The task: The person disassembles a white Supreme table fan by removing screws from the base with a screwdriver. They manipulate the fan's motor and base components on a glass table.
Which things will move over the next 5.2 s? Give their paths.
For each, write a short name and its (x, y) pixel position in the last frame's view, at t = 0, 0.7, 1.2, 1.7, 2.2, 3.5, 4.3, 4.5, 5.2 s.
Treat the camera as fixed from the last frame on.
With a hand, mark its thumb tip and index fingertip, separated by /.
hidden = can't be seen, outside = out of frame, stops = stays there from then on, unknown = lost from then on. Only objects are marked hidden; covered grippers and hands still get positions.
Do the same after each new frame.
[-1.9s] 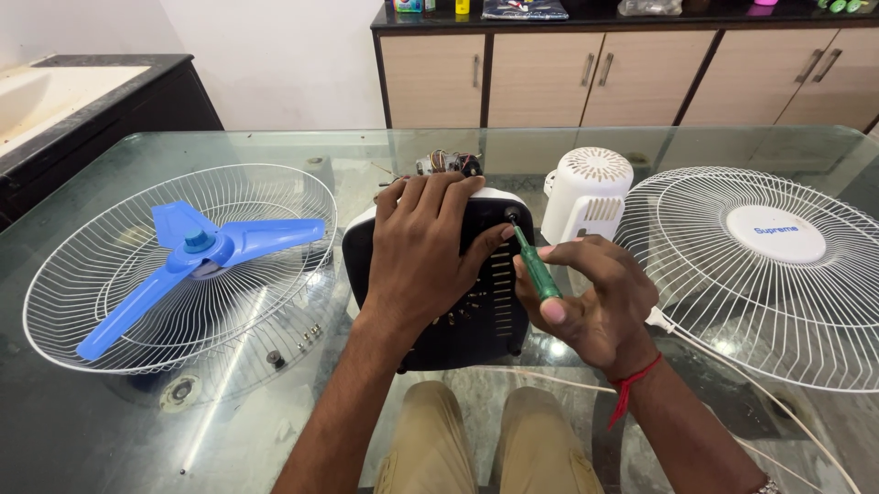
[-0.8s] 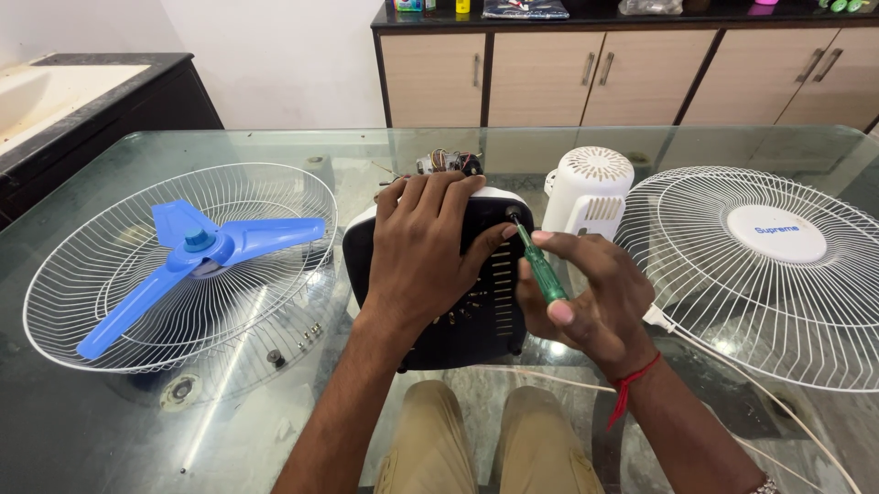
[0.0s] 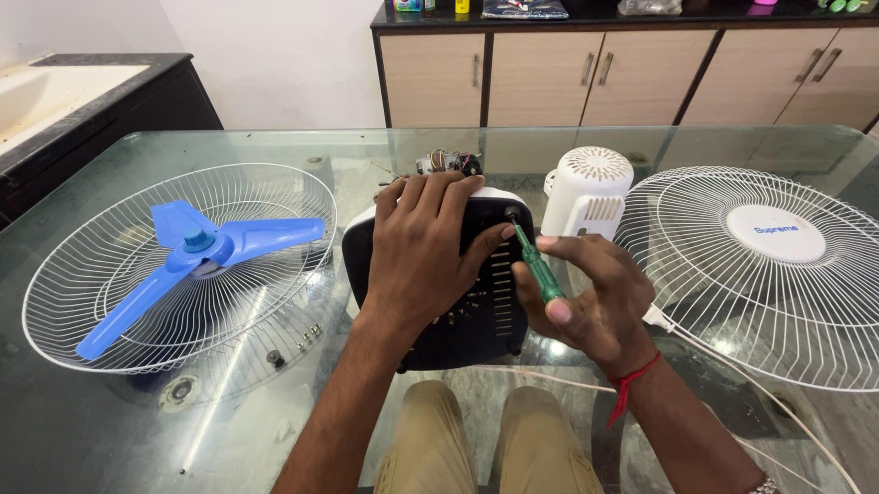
green-handled screwdriver: (537, 266) (538, 268) (543, 267) (552, 268) (556, 264) (549, 265) stops
left hand: (513, 230)/(473, 184) (517, 233)/(476, 183) (523, 240)/(499, 190) (515, 229)/(513, 201) stops
right hand: (516, 267)/(546, 296) (507, 273)/(539, 295) (531, 270)/(551, 292) (528, 266)/(568, 292) (530, 266)/(575, 288) (520, 261)/(559, 291) (514, 264)/(552, 298) (539, 259)/(565, 290) (534, 262)/(555, 296)

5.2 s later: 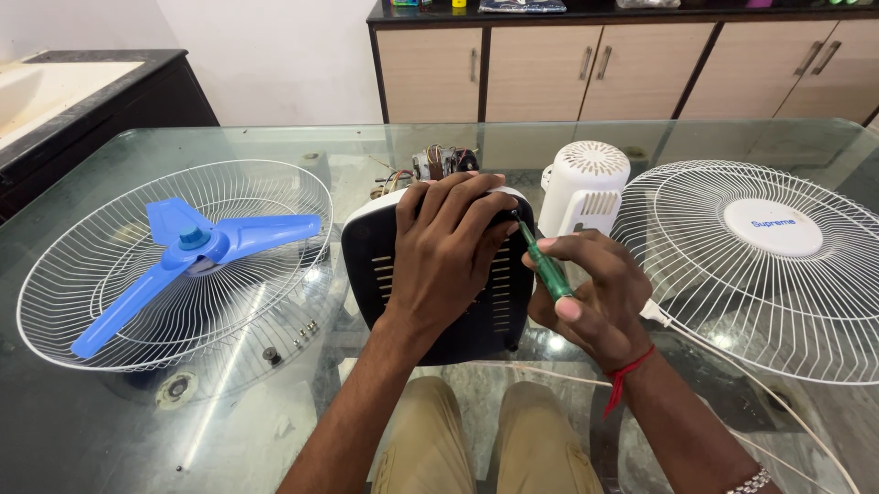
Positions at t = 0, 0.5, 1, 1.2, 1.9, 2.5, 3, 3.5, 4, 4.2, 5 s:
right hand: (531, 258)/(551, 292) (510, 262)/(543, 296) (537, 260)/(553, 287) (519, 261)/(556, 293) (512, 262)/(549, 296) (514, 269)/(541, 299) (516, 274)/(537, 302) (526, 275)/(544, 303) (518, 266)/(541, 300) (532, 270)/(546, 298) (514, 267)/(547, 299)

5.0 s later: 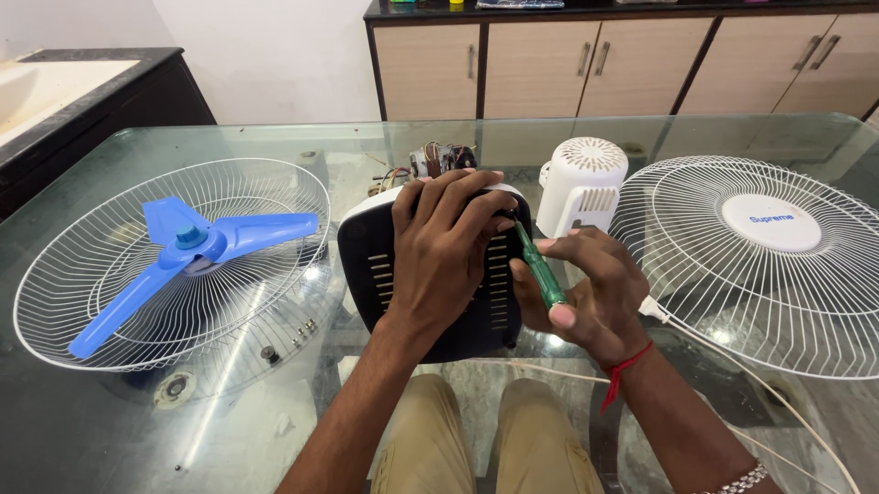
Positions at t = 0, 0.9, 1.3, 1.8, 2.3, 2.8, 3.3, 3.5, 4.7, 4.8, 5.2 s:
green-handled screwdriver: (540, 268) (544, 265) (541, 267) (539, 267) (586, 240) (570, 231) (568, 230) (577, 231) (603, 221) (600, 224) (597, 229)
small black rubber foot with screw: (512, 214) (512, 214) (512, 214) (512, 214) (512, 214) (513, 214) (511, 225) (511, 227) (536, 233) (534, 233) (525, 234)
left hand: (500, 221)/(507, 199) (512, 224)/(496, 204) (511, 226)/(496, 203) (505, 224)/(498, 201) (515, 224)/(500, 205) (507, 225)/(499, 205) (503, 227)/(501, 215) (503, 227)/(503, 220) (543, 250)/(535, 218) (539, 246)/(533, 222) (523, 240)/(523, 222)
right hand: (511, 263)/(543, 295) (525, 256)/(555, 292) (510, 266)/(546, 297) (524, 271)/(542, 296) (578, 245)/(602, 226) (524, 225)/(523, 200) (517, 239)/(521, 215) (521, 241)/(526, 220) (547, 238)/(551, 223) (544, 238)/(550, 223) (538, 236)/(536, 226)

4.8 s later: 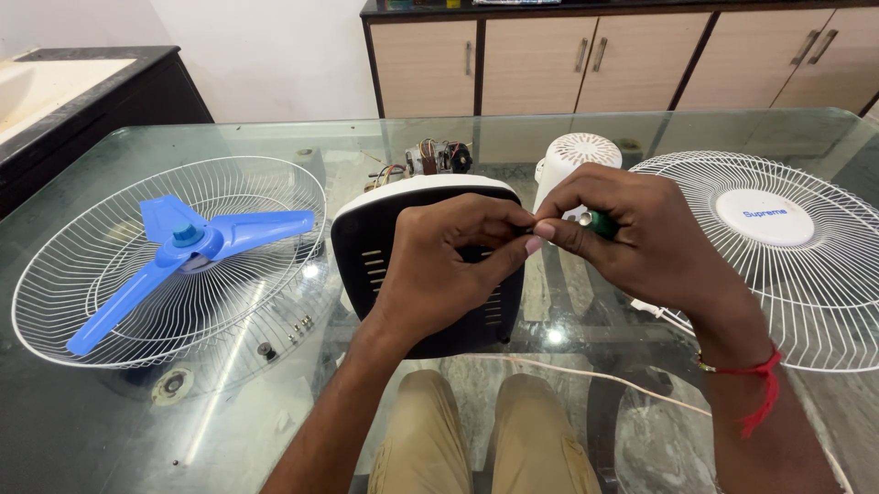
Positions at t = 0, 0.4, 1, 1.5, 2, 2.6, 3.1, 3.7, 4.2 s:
green-handled screwdriver: (596, 221) (593, 226) (609, 216) (584, 246) (575, 249) (574, 248) (577, 248) (583, 248) (561, 265)
small black rubber foot with screw: (529, 231) (520, 232) (437, 216) hidden hidden hidden hidden (290, 356) (290, 356)
left hand: (534, 244)/(528, 219) (518, 238)/(518, 219) (440, 222)/(438, 205) (273, 291)/(263, 281) (258, 318)/(259, 313) (275, 346)/(270, 343) (264, 345)/(267, 336) (333, 306)/(320, 286) (404, 294)/(396, 271)
right hand: (539, 235)/(545, 220) (534, 233)/(531, 223) (551, 201)/(534, 201) (535, 216)/(519, 221) (522, 232)/(512, 231) (517, 234)/(510, 231) (520, 235)/(513, 231) (534, 232)/(544, 257) (540, 284)/(529, 265)

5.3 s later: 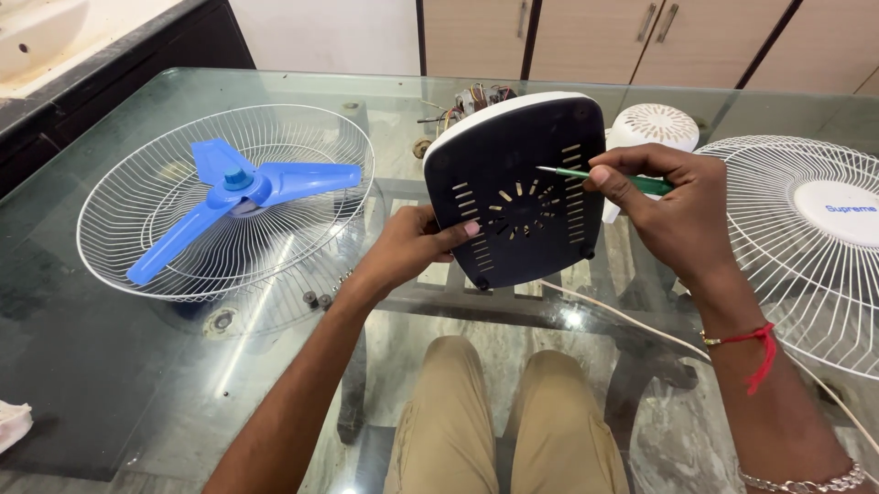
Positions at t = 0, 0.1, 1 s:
green-handled screwdriver: (615, 180) (612, 185) (513, 325)
left hand: (473, 229)/(466, 230) (478, 235)/(471, 237) (483, 273)/(492, 254)
right hand: (592, 173)/(594, 163) (588, 182)/(593, 167) (511, 312)/(503, 302)

